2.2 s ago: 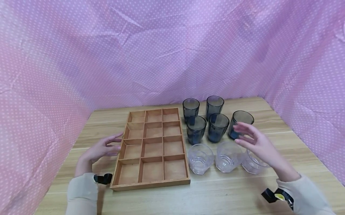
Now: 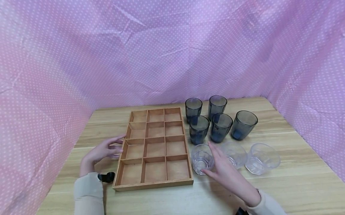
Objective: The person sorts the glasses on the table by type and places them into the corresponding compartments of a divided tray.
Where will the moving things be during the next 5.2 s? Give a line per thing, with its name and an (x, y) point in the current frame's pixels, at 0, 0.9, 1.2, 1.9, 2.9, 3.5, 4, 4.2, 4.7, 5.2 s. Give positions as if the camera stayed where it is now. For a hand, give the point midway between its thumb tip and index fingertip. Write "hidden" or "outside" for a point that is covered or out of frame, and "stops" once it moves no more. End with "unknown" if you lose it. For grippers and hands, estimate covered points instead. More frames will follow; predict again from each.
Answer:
clear faceted glass: (203, 160) (204, 160) (205, 159) (198, 148) (169, 143) (151, 141) (138, 129) (135, 126) stops
right hand: (204, 156) (205, 158) (206, 156) (198, 147) (167, 141) (148, 136) (135, 125) (132, 122) (132, 121) (131, 125)

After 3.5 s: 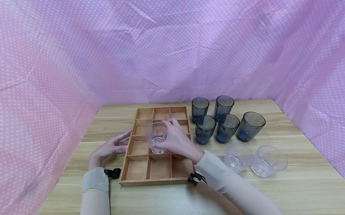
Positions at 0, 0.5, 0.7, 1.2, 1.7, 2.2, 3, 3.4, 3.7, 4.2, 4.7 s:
clear faceted glass: (157, 138) (145, 126) (142, 123) stops
right hand: (155, 134) (143, 122) (139, 119) (139, 118) (138, 122) (138, 122) (144, 121) (150, 125) (159, 128) (175, 140) (189, 144)

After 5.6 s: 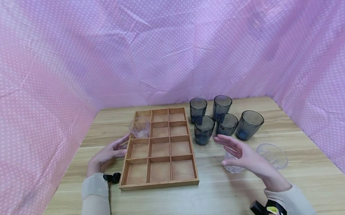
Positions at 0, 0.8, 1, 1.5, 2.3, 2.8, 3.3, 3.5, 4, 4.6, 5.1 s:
clear faceted glass: (238, 158) (238, 158) (238, 158) (238, 158) (238, 158) (238, 158) (239, 158) (235, 156) (217, 151) (185, 138) (169, 131)
right hand: (219, 150) (244, 146) (246, 146) (245, 152) (246, 161) (243, 159) (242, 157) (239, 155) (220, 149) (188, 135) (171, 126)

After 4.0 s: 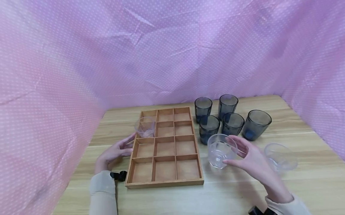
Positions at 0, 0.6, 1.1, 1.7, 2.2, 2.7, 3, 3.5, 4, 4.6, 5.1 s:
clear faceted glass: (222, 151) (189, 137) (174, 130) (167, 123) (165, 123) (165, 124) stops
right hand: (225, 148) (192, 134) (175, 126) (167, 118) (163, 119) (163, 121) (163, 123) (164, 125) (164, 125) (165, 124) (167, 127)

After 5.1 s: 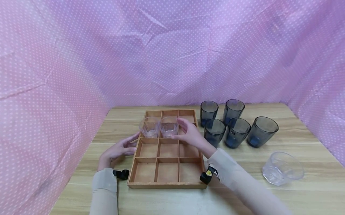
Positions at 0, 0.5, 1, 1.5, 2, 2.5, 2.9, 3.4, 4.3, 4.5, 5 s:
clear faceted glass: (283, 168) (283, 168) (283, 168) (283, 168) (283, 168) (283, 168) (283, 168) (283, 168) (283, 169) (279, 169) (260, 165)
right hand: (173, 128) (177, 135) (196, 144) (218, 150) (247, 159) (276, 167) (295, 172) (300, 173) (292, 169) (288, 168) (267, 165)

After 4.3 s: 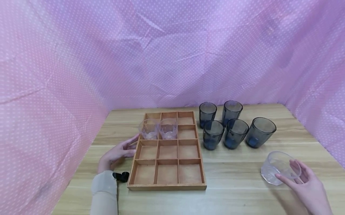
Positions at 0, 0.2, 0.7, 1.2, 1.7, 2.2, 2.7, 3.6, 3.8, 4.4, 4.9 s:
clear faceted glass: (281, 168) (277, 168) (259, 165) (243, 163) (225, 160) (207, 155) (195, 147) (184, 134) (184, 130) (186, 124) (186, 124)
right hand: (291, 169) (287, 168) (266, 164) (247, 162) (228, 159) (209, 153) (198, 144) (186, 131) (185, 127) (187, 122) (186, 122)

